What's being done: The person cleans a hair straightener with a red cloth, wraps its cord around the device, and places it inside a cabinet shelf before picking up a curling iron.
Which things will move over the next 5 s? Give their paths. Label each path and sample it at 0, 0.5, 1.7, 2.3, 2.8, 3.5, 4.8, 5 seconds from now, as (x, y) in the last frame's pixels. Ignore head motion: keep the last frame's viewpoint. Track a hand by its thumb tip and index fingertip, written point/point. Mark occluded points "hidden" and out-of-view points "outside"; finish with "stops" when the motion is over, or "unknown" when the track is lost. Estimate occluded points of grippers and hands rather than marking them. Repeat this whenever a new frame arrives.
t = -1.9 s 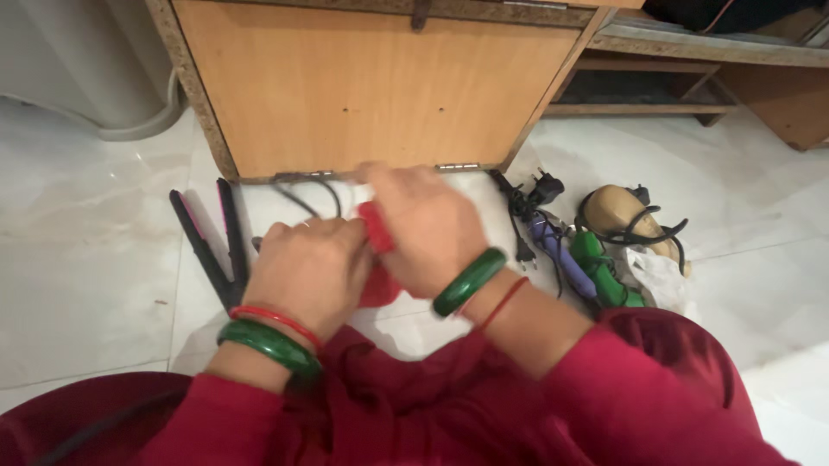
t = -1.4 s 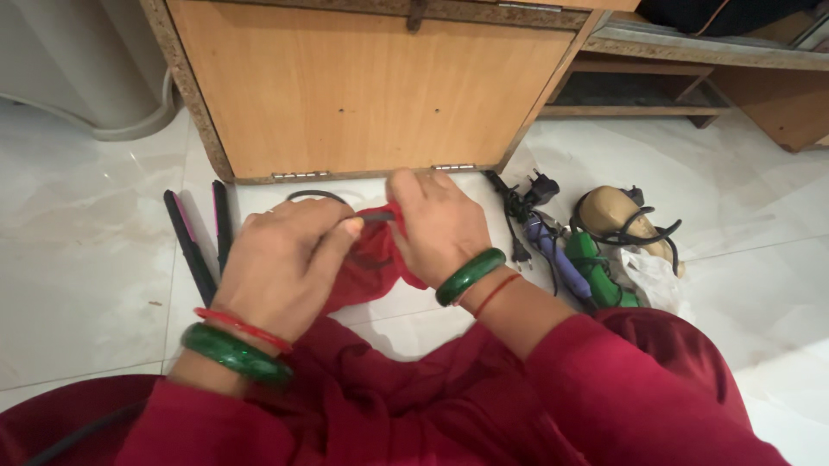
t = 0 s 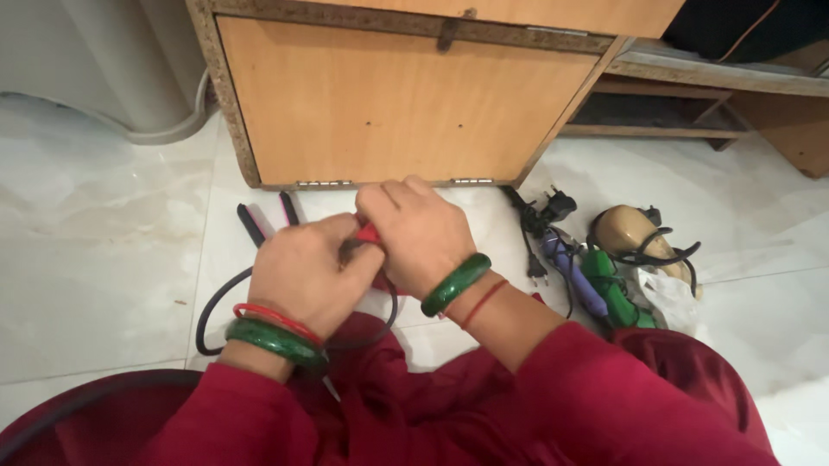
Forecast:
black and pink hair straightener with cord: (266, 230) (273, 216) (345, 264) (367, 290) (357, 278) (354, 286) (358, 305) (357, 306)
red cloth: (373, 246) (390, 271) (437, 273) (379, 259) (413, 279) (461, 326) (394, 243) (399, 248)
left hand: (371, 249)/(357, 248) (380, 236)/(362, 235) (418, 285)/(433, 301) (367, 267)/(367, 270) (378, 256)/(382, 255) (343, 235)/(353, 234) (362, 227)/(362, 221) (365, 226)/(364, 219)
right hand: (367, 237)/(371, 215) (397, 230)/(396, 220) (425, 221)/(419, 207) (388, 282)/(368, 232) (431, 269)/(422, 229) (463, 309)/(462, 275) (386, 221)/(391, 212) (397, 230)/(399, 213)

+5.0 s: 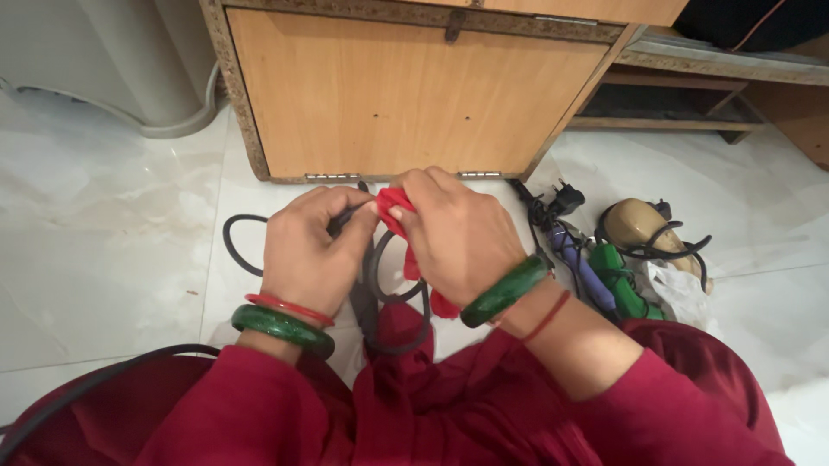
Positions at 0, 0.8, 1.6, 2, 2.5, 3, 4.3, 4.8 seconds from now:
black and pink hair straightener with cord: (363, 287) (362, 279) (336, 201) (340, 227) (373, 229) (373, 232) (375, 273) (380, 267)
red cloth: (404, 230) (431, 266) (445, 260) (463, 250) (472, 274) (428, 305) (423, 306) (446, 298)
left hand: (371, 208)/(370, 202) (360, 205)/(355, 206) (410, 228)/(399, 221) (413, 246)/(382, 271) (405, 239)/(418, 258) (412, 250)/(417, 269) (387, 207)/(412, 220) (361, 286)/(374, 264)
right hand: (403, 213)/(404, 196) (402, 272)/(407, 268) (456, 188)/(431, 201) (478, 157)/(477, 167) (506, 192)/(512, 182) (441, 276)/(435, 237) (400, 297)/(396, 282) (440, 250)/(425, 245)

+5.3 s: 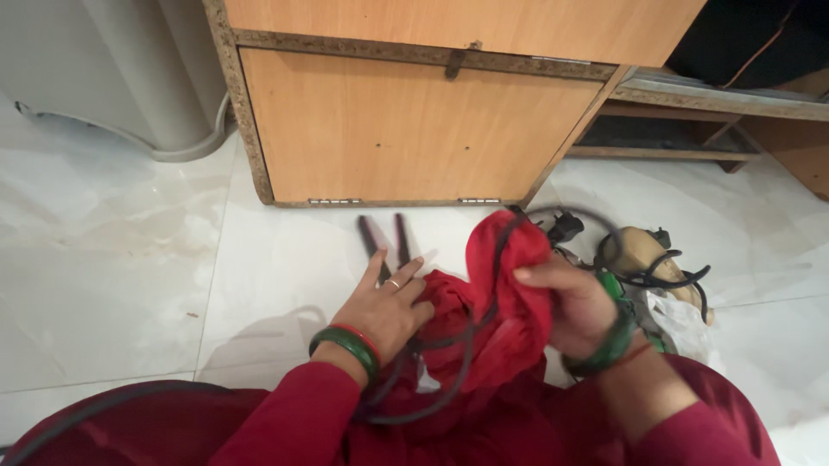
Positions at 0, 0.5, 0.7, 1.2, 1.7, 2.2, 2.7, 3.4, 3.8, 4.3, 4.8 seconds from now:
black and pink hair straightener with cord: (391, 265) (299, 344) (289, 358) (388, 332) (433, 276) (414, 237) (392, 264) (360, 305) (350, 300) (326, 282) (300, 266)
red cloth: (499, 304) (462, 338) (454, 347) (455, 333) (496, 308) (461, 270) (327, 235) (397, 263) (369, 202) (406, 290) (412, 280)
left hand: (408, 317)/(419, 311) (414, 358)/(396, 293) (416, 334)/(403, 286) (429, 283)/(424, 267) (267, 255)/(286, 220) (420, 252)/(416, 223) (335, 207)/(359, 194) (357, 223)/(356, 267) (320, 193)/(337, 228) (276, 183)/(291, 225) (197, 184)/(226, 216)
right hand: (519, 274)/(486, 251) (462, 311)/(455, 281) (434, 328)/(426, 293) (458, 277)/(436, 281) (526, 223)/(510, 216) (463, 209)/(453, 195) (335, 252)/(331, 194) (426, 200)/(390, 224) (362, 173)/(349, 192) (406, 314)/(408, 288) (442, 342)/(418, 285)

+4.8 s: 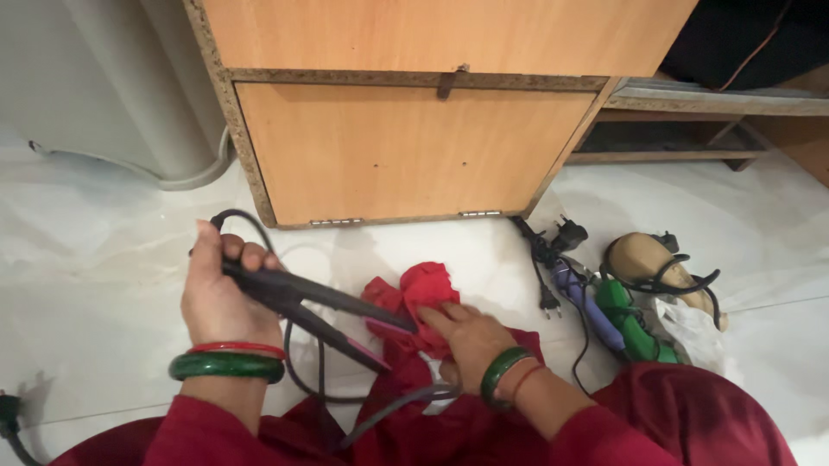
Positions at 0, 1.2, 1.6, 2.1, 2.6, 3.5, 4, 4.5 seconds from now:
black and pink hair straightener with cord: (301, 298) (393, 332) (336, 308) (359, 303) (382, 310) (396, 308) (439, 306) (375, 303)
red cloth: (414, 304) (472, 346) (439, 306) (466, 322) (492, 314) (508, 320) (343, 285) (417, 304)
left hand: (196, 221)/(225, 252) (307, 260)/(330, 291) (257, 265)/(285, 288) (319, 272)/(304, 249) (371, 285)/(363, 266) (365, 254)/(369, 277) (321, 273)/(342, 299) (328, 261)/(339, 284)
right hand: (448, 366)/(421, 309) (434, 297)/(425, 303) (377, 324)/(364, 284) (482, 353)/(477, 296) (496, 323)/(508, 311) (509, 309)/(522, 290) (353, 305)/(338, 256) (429, 313)/(417, 282)

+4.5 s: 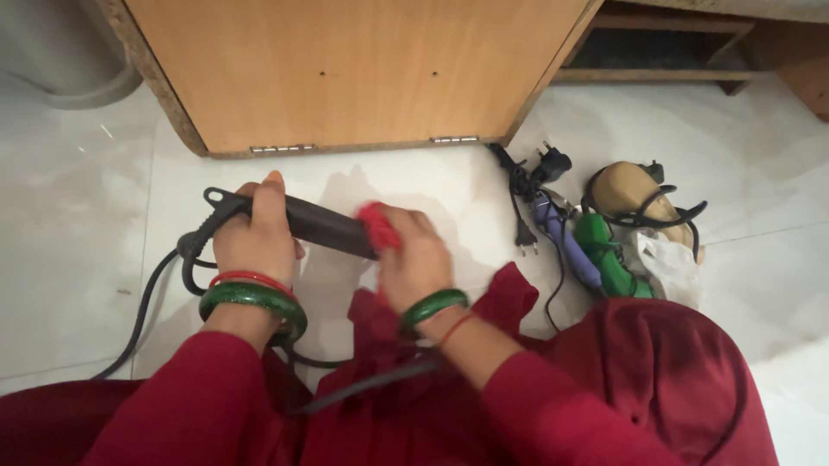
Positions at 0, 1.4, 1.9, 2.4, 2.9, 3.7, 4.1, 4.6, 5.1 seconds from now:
black and pink hair straightener with cord: (330, 229) (333, 227) (344, 221) (343, 219) (322, 196) (334, 206) (337, 204) (327, 205) (336, 200)
red cloth: (380, 230) (392, 241) (371, 240) (442, 241) (347, 262) (361, 267) (362, 281) (379, 284) (397, 279)
left hand: (270, 177)/(287, 207) (287, 195)/(296, 218) (304, 189)/(303, 208) (296, 175)/(318, 196) (282, 183)/(301, 186) (290, 186)/(311, 189) (288, 186)/(307, 190) (279, 181)/(296, 185) (284, 175)/(302, 183)
right hand: (393, 241)/(380, 205) (393, 262)/(392, 204) (378, 263)/(371, 195) (434, 241)/(443, 205) (365, 297)/(348, 227) (378, 274)/(375, 212) (380, 276)/(373, 212) (393, 265)/(386, 202) (393, 263)/(407, 207)

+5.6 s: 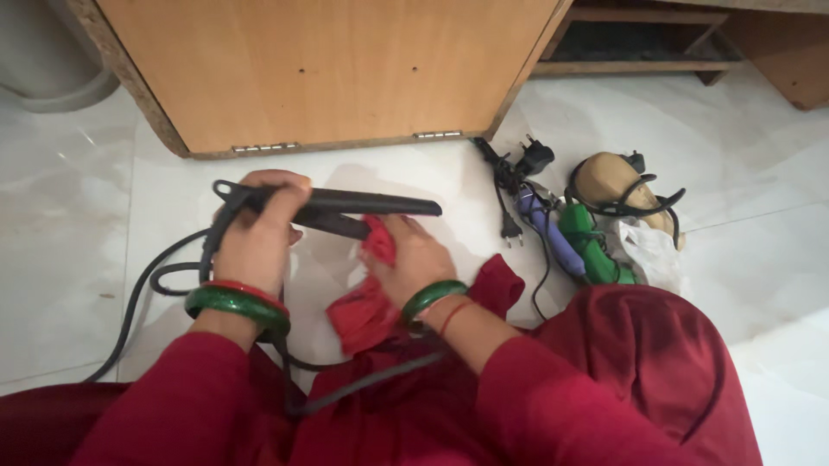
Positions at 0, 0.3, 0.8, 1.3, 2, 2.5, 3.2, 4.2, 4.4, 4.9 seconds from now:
black and pink hair straightener with cord: (332, 207) (328, 226) (318, 238) (290, 206) (304, 203) (310, 204) (312, 206) (265, 219) (230, 188) (289, 224)
red cloth: (368, 291) (408, 310) (434, 321) (377, 308) (349, 292) (358, 296) (367, 306) (387, 253) (281, 190) (335, 258)
left hand: (296, 183)/(300, 184) (298, 197)/(302, 160) (274, 170)/(309, 174) (278, 158)/(276, 153) (296, 160)/(293, 154) (303, 161)/(301, 149) (301, 165)/(304, 147) (245, 190)/(243, 140) (255, 158)/(256, 122) (252, 151)/(265, 125)
right hand: (366, 254)/(371, 209) (380, 290)/(388, 276) (397, 318)/(391, 322) (338, 279)/(335, 248) (367, 276)/(355, 217) (359, 266)/(359, 226) (369, 282)/(358, 241) (395, 234)/(383, 195) (276, 230)/(277, 151) (312, 274)/(324, 198)

